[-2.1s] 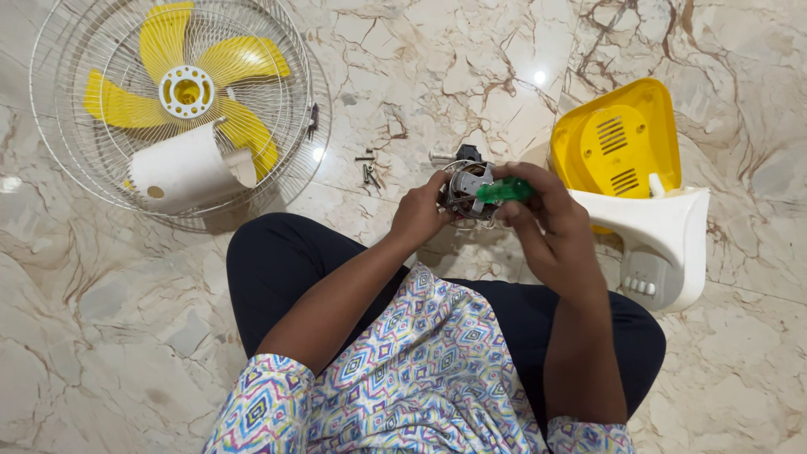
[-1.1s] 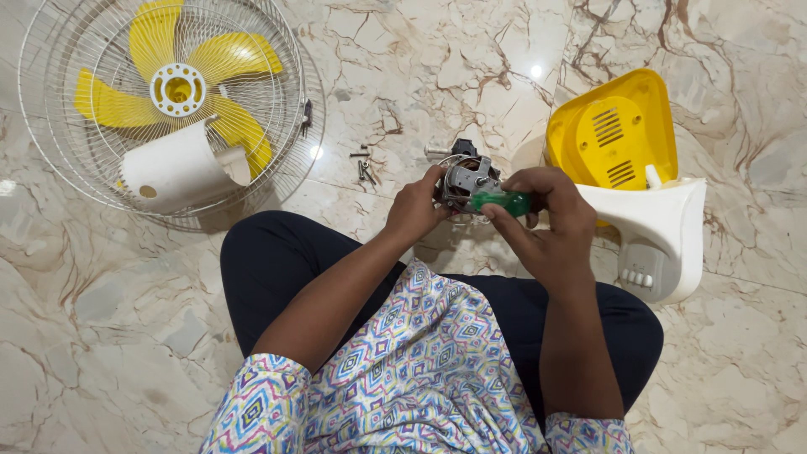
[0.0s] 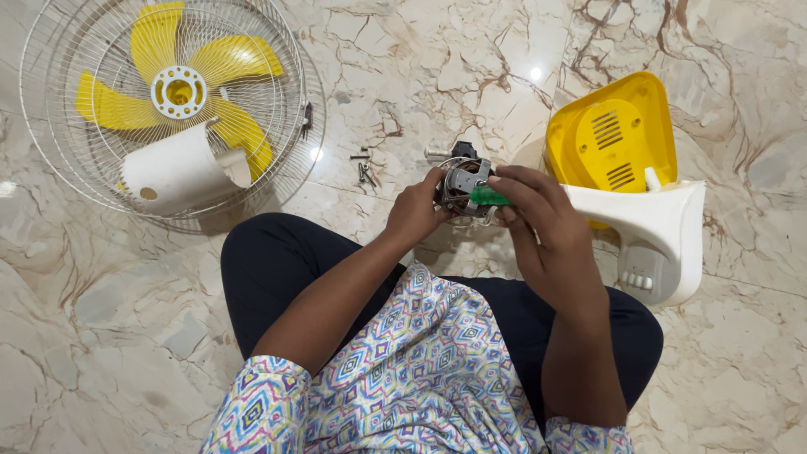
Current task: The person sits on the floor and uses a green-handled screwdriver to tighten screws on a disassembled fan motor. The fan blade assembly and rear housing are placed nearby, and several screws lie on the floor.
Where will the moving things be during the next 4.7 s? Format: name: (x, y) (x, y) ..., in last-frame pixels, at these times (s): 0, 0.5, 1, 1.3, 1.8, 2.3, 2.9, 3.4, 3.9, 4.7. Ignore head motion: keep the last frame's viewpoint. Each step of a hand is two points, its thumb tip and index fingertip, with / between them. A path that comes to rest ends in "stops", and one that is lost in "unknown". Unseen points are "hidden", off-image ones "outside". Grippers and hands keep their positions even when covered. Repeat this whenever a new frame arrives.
green-handled screwdriver: (489, 197) (496, 203) (490, 205) (487, 203) (499, 205) (503, 207) (494, 212) (489, 207) (505, 209) (491, 205)
right hand: (507, 208)/(498, 181) (483, 208)/(513, 185) (489, 217)/(501, 186) (495, 214)/(490, 186) (490, 210)/(510, 186) (501, 216)/(518, 191) (505, 229)/(509, 202) (507, 224)/(504, 199) (508, 211)/(532, 195) (498, 213)/(509, 183)

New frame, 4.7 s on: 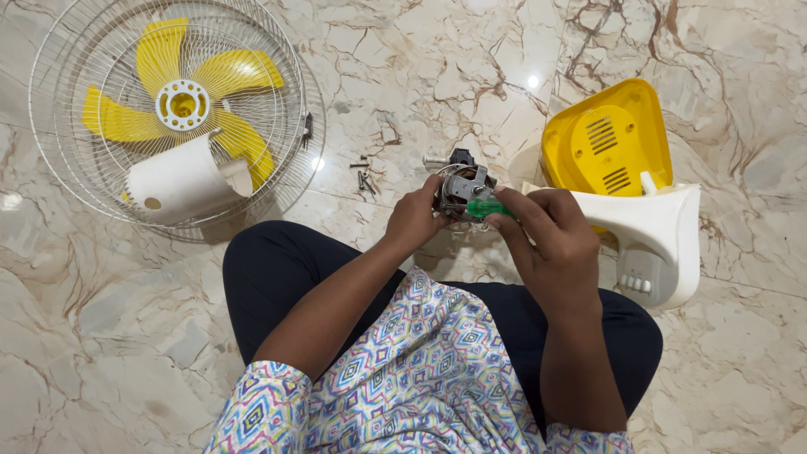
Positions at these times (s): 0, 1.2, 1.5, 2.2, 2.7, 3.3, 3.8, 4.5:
right hand: (494, 217)/(504, 188) (503, 223)/(504, 195) (497, 225)/(517, 201) (489, 228)/(523, 210) (492, 228)/(494, 199) (492, 216)/(508, 198) (494, 214)/(516, 197) (485, 224)/(514, 207)

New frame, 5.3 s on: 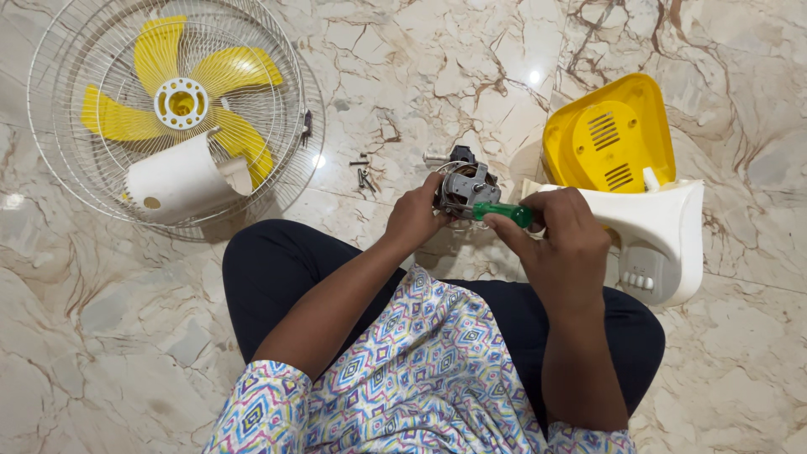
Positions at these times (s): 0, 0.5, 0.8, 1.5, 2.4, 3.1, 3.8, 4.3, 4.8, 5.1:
green-handled screwdriver: (498, 213) (496, 208) (499, 212) (495, 211) (482, 210) (485, 212) (486, 214) (494, 209) stops
right hand: (489, 217)/(528, 205) (508, 220)/(513, 195) (495, 218)/(519, 197) (494, 221)/(513, 198) (504, 229)/(492, 207) (509, 232)/(502, 208) (505, 232)/(498, 206) (488, 210)/(517, 196) (516, 214)/(519, 186) (498, 216)/(523, 198)

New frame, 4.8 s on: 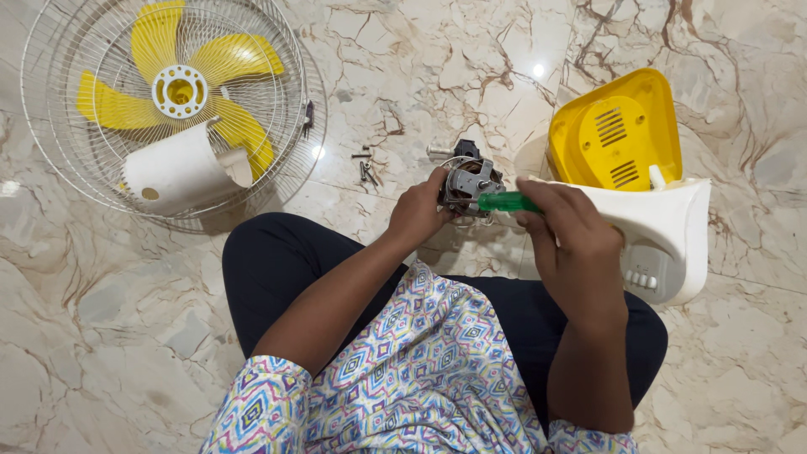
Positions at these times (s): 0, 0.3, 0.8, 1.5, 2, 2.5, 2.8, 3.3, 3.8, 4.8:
right hand: (522, 212)/(526, 183) (503, 213)/(529, 196) (513, 221)/(525, 200) (512, 225)/(527, 203) (510, 230)/(508, 204) (501, 207)/(530, 201) (504, 228)/(502, 204) (497, 209)/(526, 199) (513, 229)/(506, 198) (493, 224)/(512, 202)

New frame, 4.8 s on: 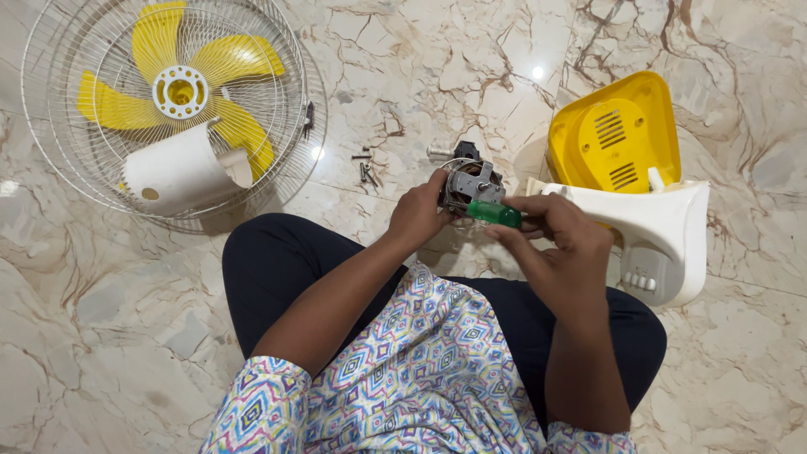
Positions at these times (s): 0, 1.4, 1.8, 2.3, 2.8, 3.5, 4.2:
right hand: (495, 225)/(514, 202) (503, 230)/(502, 205) (495, 225)/(524, 208) (501, 238)/(501, 211) (494, 220)/(521, 203) (507, 238)/(499, 206) (483, 231)/(504, 210)

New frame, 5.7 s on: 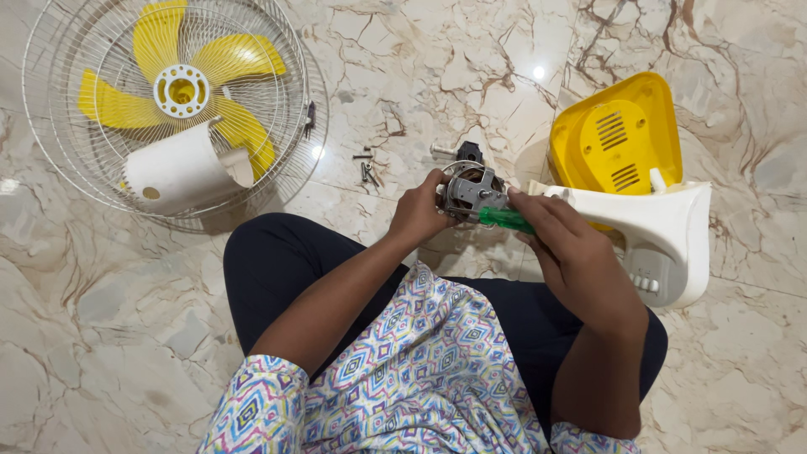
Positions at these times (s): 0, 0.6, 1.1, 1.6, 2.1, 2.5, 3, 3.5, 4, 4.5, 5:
right hand: (521, 235)/(514, 192) (491, 223)/(508, 201) (483, 223)/(518, 218) (510, 242)/(509, 215) (498, 224)/(524, 207) (500, 214)/(528, 216) (519, 227)/(515, 194) (500, 215)/(523, 194) (489, 206)/(530, 224) (516, 235)/(514, 210) (501, 212)/(533, 212)

